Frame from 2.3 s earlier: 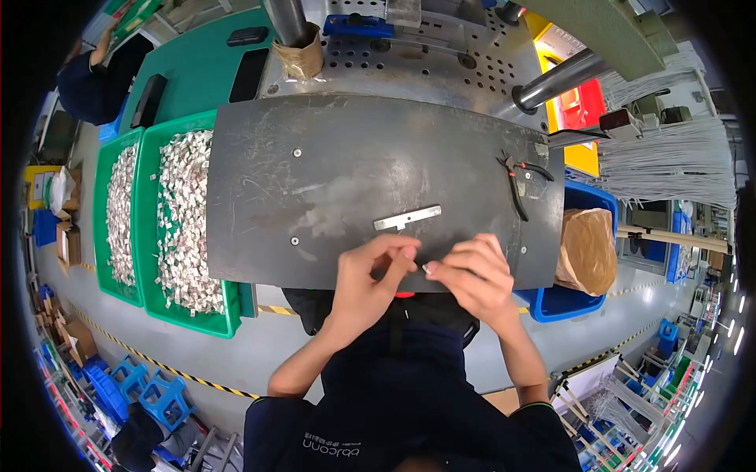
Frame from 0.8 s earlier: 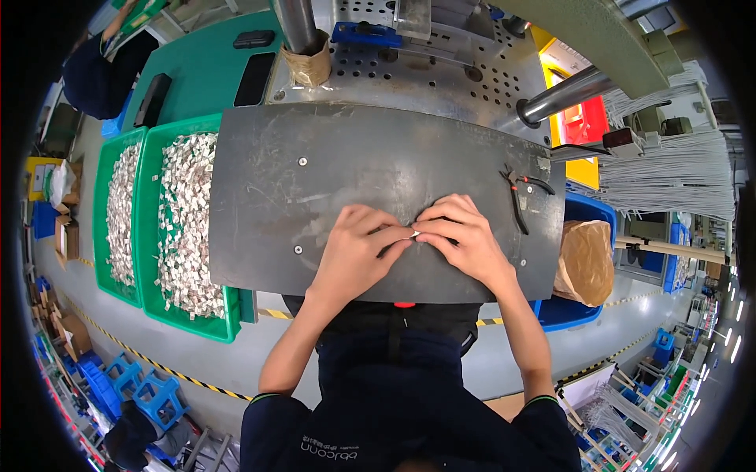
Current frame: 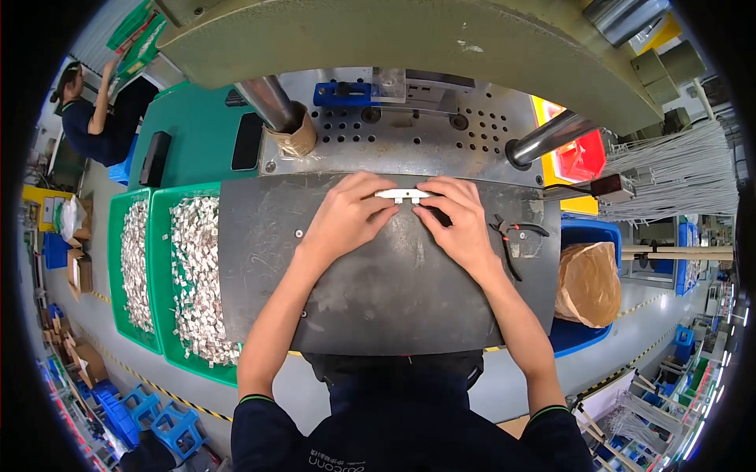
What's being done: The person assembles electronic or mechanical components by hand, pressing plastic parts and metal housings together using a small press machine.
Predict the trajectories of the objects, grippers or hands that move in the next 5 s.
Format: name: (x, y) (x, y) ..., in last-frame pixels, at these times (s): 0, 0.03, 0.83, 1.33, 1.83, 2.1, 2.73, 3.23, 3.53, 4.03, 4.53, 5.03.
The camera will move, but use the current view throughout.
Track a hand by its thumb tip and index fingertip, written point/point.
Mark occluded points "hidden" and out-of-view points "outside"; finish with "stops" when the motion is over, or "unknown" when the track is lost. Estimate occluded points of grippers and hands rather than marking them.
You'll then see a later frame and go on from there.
short wire with metal connectors: (417, 202) (417, 202) (417, 202) (420, 204) (433, 204) (435, 205) (415, 203) (415, 202) (415, 203) (415, 203) (438, 192) (438, 192)
left hand: (394, 213)/(389, 204) (395, 214)/(391, 205) (391, 210)/(387, 206) (382, 210)/(381, 204) (363, 212)/(354, 210) (365, 210)/(359, 205) (386, 208)/(388, 201) (390, 208)/(388, 204) (385, 210)/(383, 204) (390, 209)/(390, 202) (397, 196)/(397, 180) (384, 188)/(385, 168)
right hand: (416, 213)/(425, 203) (417, 212)/(424, 203) (420, 209)/(424, 202) (424, 208)/(430, 201) (442, 207)/(448, 201) (441, 208)/(446, 198) (419, 208)/(423, 202) (419, 208)/(423, 200) (419, 209)/(423, 201) (420, 208)/(424, 200) (431, 149)/(444, 124) (436, 64)/(449, 47)

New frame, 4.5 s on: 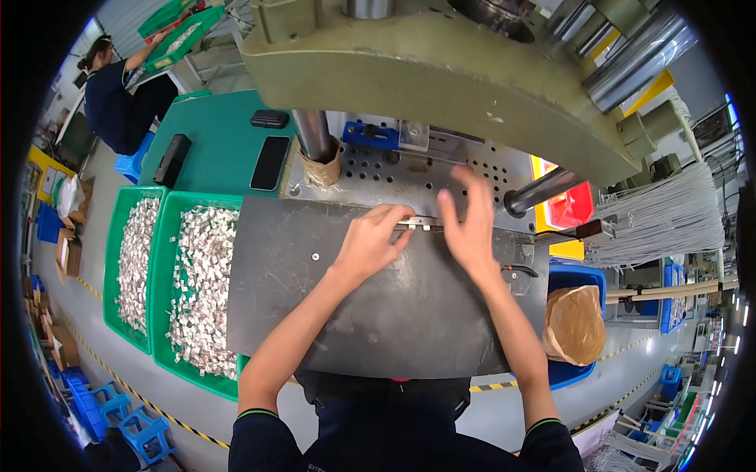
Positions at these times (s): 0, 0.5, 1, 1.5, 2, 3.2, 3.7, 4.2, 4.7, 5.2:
slim metal insert bar: (419, 221) (424, 220) (424, 220) (424, 220) (424, 220) (424, 220) (418, 221) (421, 251) (418, 261) (417, 260)
slim metal insert bar: hidden hidden hidden (416, 264) (416, 253) (411, 317) stops
steel mold top block: hidden hidden (422, 287) (427, 294) (494, 231) stops
grooved steel mold base: hidden hidden (416, 299) (416, 272) stops
short wire with metal connectors: (436, 230) (436, 230) (436, 230) (436, 230) (436, 230) (436, 230) (428, 229) (431, 262) hidden hidden
short wire with metal connectors: hidden hidden hidden hidden hidden (399, 323) (381, 321) stops
short wire with metal connectors: hidden hidden hidden hidden (437, 258) (420, 325) (437, 323) stops
left hand: (406, 232)/(408, 217) (396, 223)/(399, 205) (397, 309)/(406, 273) (387, 291)/(393, 257) (392, 273)/(391, 245) (382, 323)/(386, 316) (392, 228)/(395, 219) (393, 259)/(405, 248) (394, 272)/(407, 258) (392, 271)/(410, 257)
right hand: (442, 191)/(455, 170) (452, 115)/(465, 100) (412, 305)/(423, 265) (424, 306)/(435, 267) (481, 239)/(502, 219) (436, 324)/(432, 315) (436, 228)/(434, 219) (442, 259)/(434, 251) (430, 276)/(428, 268) (431, 277)/(428, 267)

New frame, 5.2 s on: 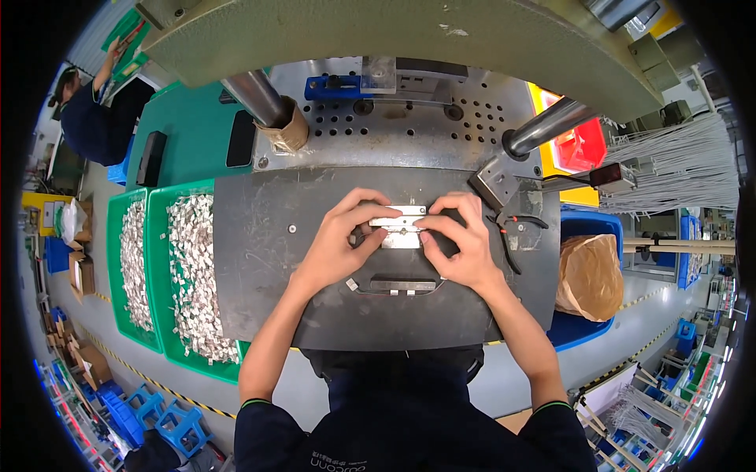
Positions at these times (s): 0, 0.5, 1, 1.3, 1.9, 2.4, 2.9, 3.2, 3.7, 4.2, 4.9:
left hand: (381, 234)/(398, 217) (379, 232)/(389, 213) (370, 233)/(386, 207) (376, 233)/(395, 209) (379, 232)/(396, 209) (390, 229)/(392, 216) (386, 218)/(385, 205) (384, 216)/(385, 204) (384, 216)/(381, 208) (383, 215)/(380, 203) (466, 196)/(484, 165)
right hand: (425, 237)/(420, 226) (412, 249)/(398, 237) (409, 248)/(397, 236) (410, 245)/(401, 235) (428, 230)/(416, 203) (408, 227)/(403, 215) (405, 217)/(397, 209) (404, 217)/(396, 208) (403, 224)/(394, 209) (403, 226)/(397, 204) (496, 255)/(511, 239)

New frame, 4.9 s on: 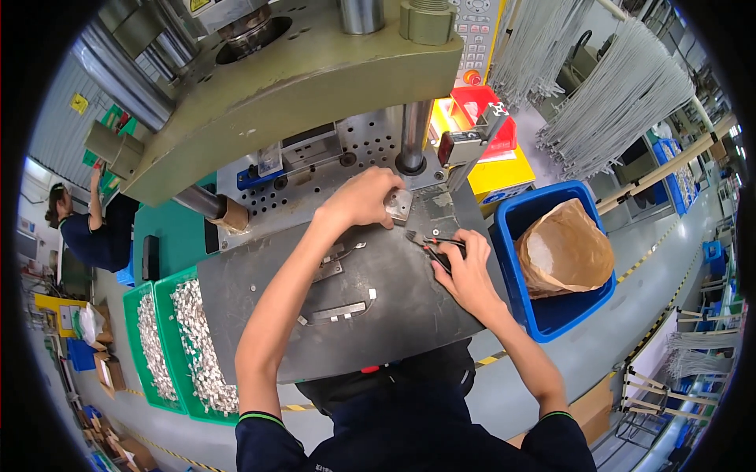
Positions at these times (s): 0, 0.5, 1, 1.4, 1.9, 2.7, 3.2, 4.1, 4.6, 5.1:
steel mold top block: (396, 205) (383, 275) (355, 306) (352, 327) (317, 383) (356, 356) (328, 279) (327, 252) hidden hidden
black and red cutting pliers: (435, 248) (439, 293) (390, 313) (393, 327) (400, 298) (410, 253) stops
left hand: (389, 224)/(399, 191) (391, 287)/(381, 248) (365, 325)/(351, 281) (371, 341)/(343, 312) (334, 391)/(311, 366) (358, 372)/(347, 341) (336, 304)/(319, 261) (330, 273)/(318, 233) (293, 138)/(279, 118) (316, 262)/(316, 258)
right hand: (436, 265)/(441, 246) (448, 307)/(440, 328) (403, 327)/(416, 337) (395, 347)/(410, 347) (588, 251)/(582, 262) (375, 366)/(356, 348) (357, 303)/(335, 279) (352, 272)/(341, 240) (340, 131)/(343, 113) (333, 134)/(336, 120)

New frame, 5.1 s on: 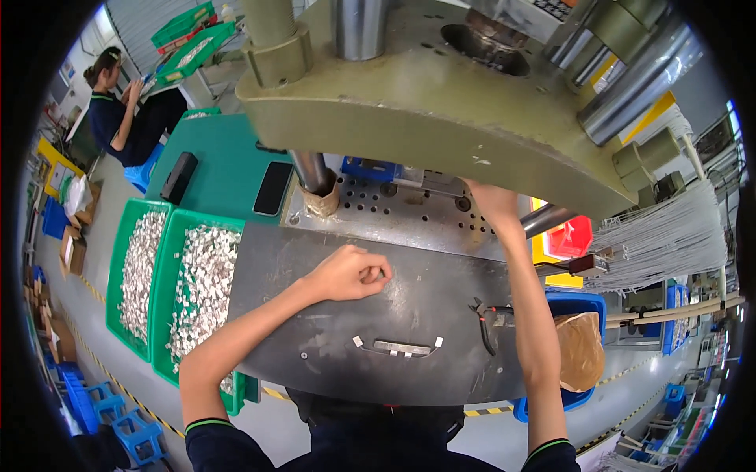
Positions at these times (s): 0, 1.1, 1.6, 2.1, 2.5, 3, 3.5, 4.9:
short wire with metal connectors: (373, 352) (373, 352) (373, 352) (373, 352) (372, 356) (381, 382) (398, 405) (396, 401)
left hand: (382, 283)/(384, 278) (382, 324)/(387, 315) (303, 392)/(299, 388) (317, 402)/(311, 402) (350, 354)/(356, 342) (357, 374)/(360, 368) (388, 407)/(391, 398) (392, 399)/(397, 389)
right hand: (456, 169)/(464, 158) (451, 199)/(453, 185) (462, 409)/(462, 414) (463, 405)/(464, 415) (376, 439)/(377, 436) (391, 432)/(392, 429) (397, 405)/(399, 401) (399, 402)/(399, 392)

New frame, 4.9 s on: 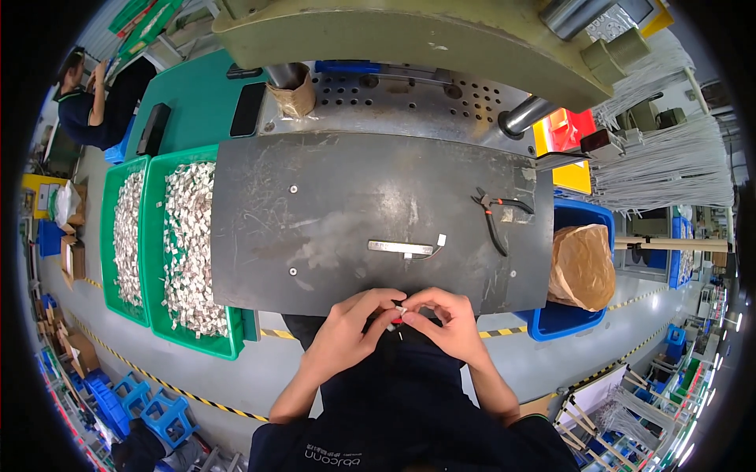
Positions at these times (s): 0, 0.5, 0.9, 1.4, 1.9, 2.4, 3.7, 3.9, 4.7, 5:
slim metal insert bar: (399, 248) (402, 248) (412, 239) (412, 240) (412, 243) (414, 244) (411, 237) (409, 236) (407, 238) (411, 242)
short wire with metal connectors: (398, 312) (400, 302) (408, 293) (410, 275) (408, 279) (404, 275) (401, 265) (400, 266) (399, 266) (400, 272)
short wire with metal connectors: (431, 254) (431, 254) (440, 234) (441, 233) (440, 233) (439, 239) (449, 231) (439, 232) (436, 233) (438, 253)
left hand: (396, 313)/(400, 301) (378, 255)/(385, 241) (395, 259)/(394, 249) (396, 262)/(392, 253) (397, 265)/(389, 258) (399, 264)/(390, 255) (394, 254)/(385, 251) stops
right hand: (405, 318)/(403, 306) (415, 299)/(410, 294) (416, 279)/(411, 268) (419, 262)/(418, 251) (416, 263)/(419, 255) (439, 250)/(441, 238) (437, 245)/(437, 240) (430, 240)/(427, 234) (424, 245)/(421, 236) (467, 226)/(475, 198)

